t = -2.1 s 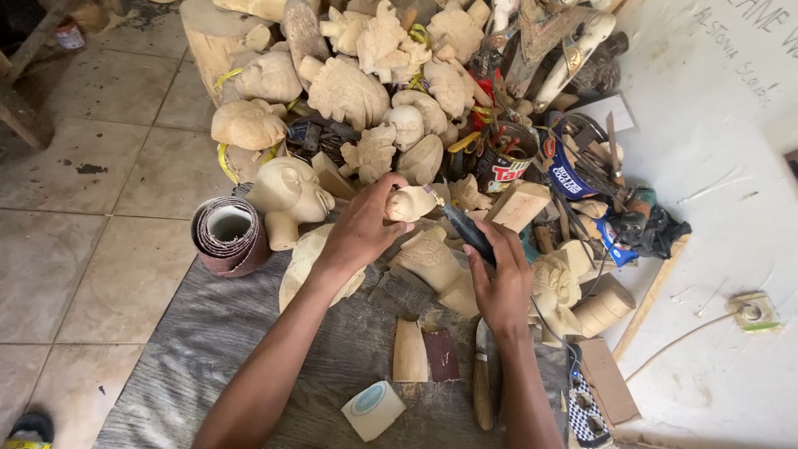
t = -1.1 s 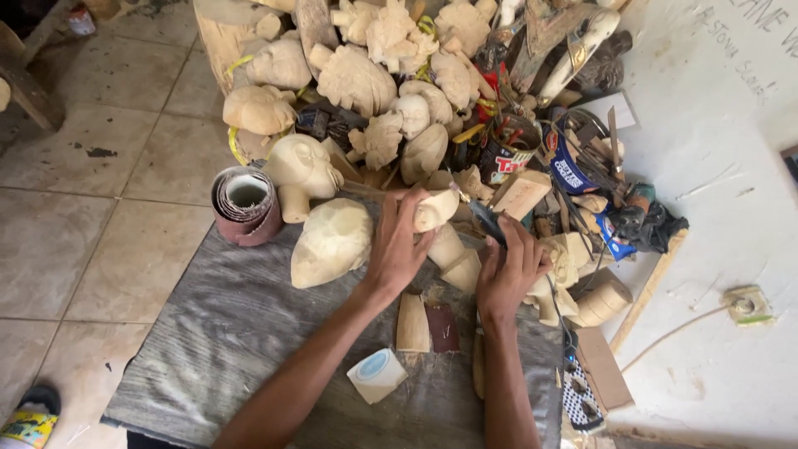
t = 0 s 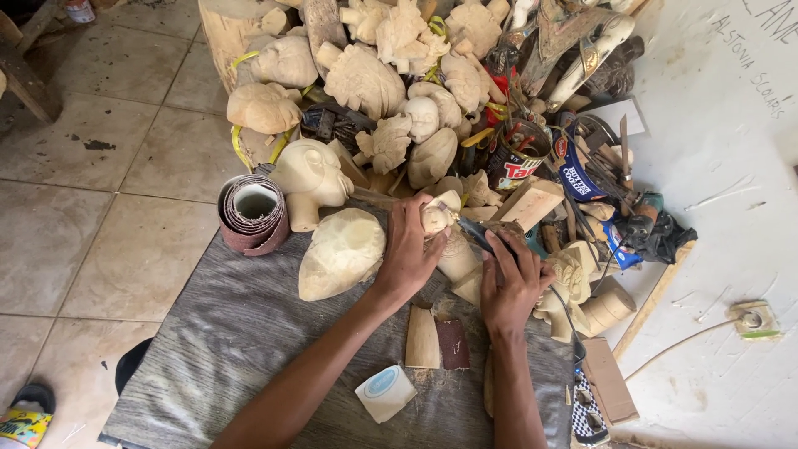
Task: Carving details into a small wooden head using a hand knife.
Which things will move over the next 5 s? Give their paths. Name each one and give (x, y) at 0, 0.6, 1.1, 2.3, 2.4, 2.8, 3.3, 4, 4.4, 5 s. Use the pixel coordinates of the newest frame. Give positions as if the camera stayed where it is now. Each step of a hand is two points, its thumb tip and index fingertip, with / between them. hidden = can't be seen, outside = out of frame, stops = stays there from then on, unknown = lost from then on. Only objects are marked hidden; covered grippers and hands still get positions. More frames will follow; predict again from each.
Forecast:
left hand: (445, 234)/(430, 202) (447, 236)/(431, 203) (448, 233)/(431, 201) (446, 231)/(430, 200) (447, 231)/(431, 202) (448, 233)/(432, 201) (450, 226)/(431, 199) stops

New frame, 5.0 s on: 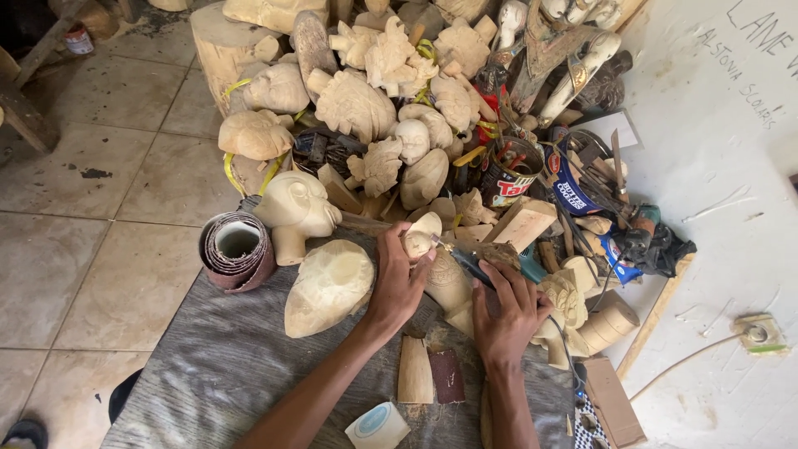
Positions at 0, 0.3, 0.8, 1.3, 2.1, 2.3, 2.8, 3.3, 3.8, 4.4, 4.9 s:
right hand: (482, 278)/(484, 266) (481, 278)/(484, 267) (481, 279)/(483, 267) (478, 280)/(486, 264) (478, 279)/(486, 262) (479, 279)/(485, 262) (478, 278)/(486, 262) (481, 278)/(493, 261) (485, 274)/(485, 246) (479, 275)/(480, 245) (471, 276)/(470, 248)

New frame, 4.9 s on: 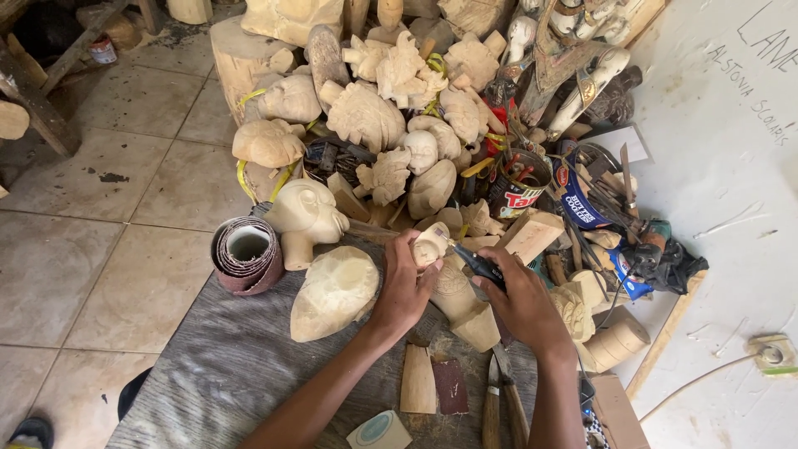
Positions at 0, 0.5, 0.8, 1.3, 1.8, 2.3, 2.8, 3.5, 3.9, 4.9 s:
right hand: (476, 285)/(475, 257) (482, 282)/(488, 263) (477, 276)/(481, 258) (469, 274)/(473, 257) (472, 277)/(481, 265) (481, 278)/(487, 267) (478, 280)/(484, 267) (478, 284)/(484, 268) (482, 286)/(487, 267) (479, 290)/(487, 275)

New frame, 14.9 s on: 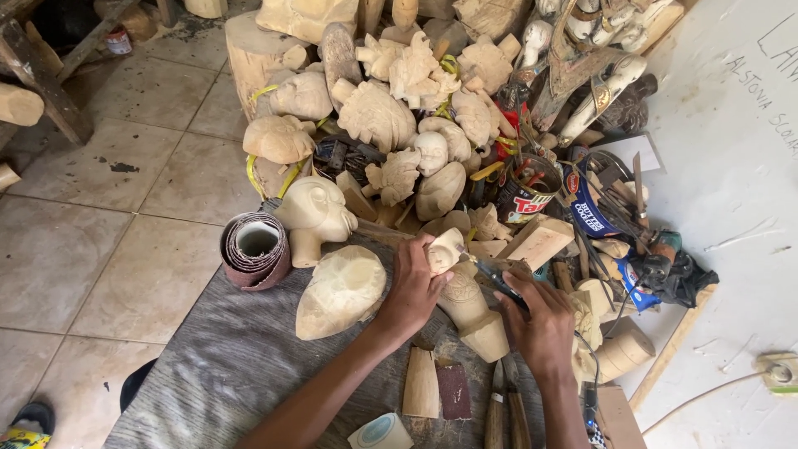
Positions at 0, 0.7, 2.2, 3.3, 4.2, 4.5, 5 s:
black corded rotary carving tool: (500, 281) (498, 278) (499, 277) (494, 281) (516, 285) (509, 282) (503, 283)
left hand: (452, 277)/(433, 241) (452, 277)/(434, 241) (453, 276)/(435, 241) (452, 276)/(434, 240) (448, 260)/(429, 228) (440, 245)/(423, 223) (454, 262)/(440, 238)
right hand: (498, 293)/(505, 277) (498, 287)/(506, 272) (498, 290)/(507, 273) (490, 291)/(500, 274) (505, 292)/(521, 275) (503, 296)/(519, 279) (498, 297)/(509, 280)

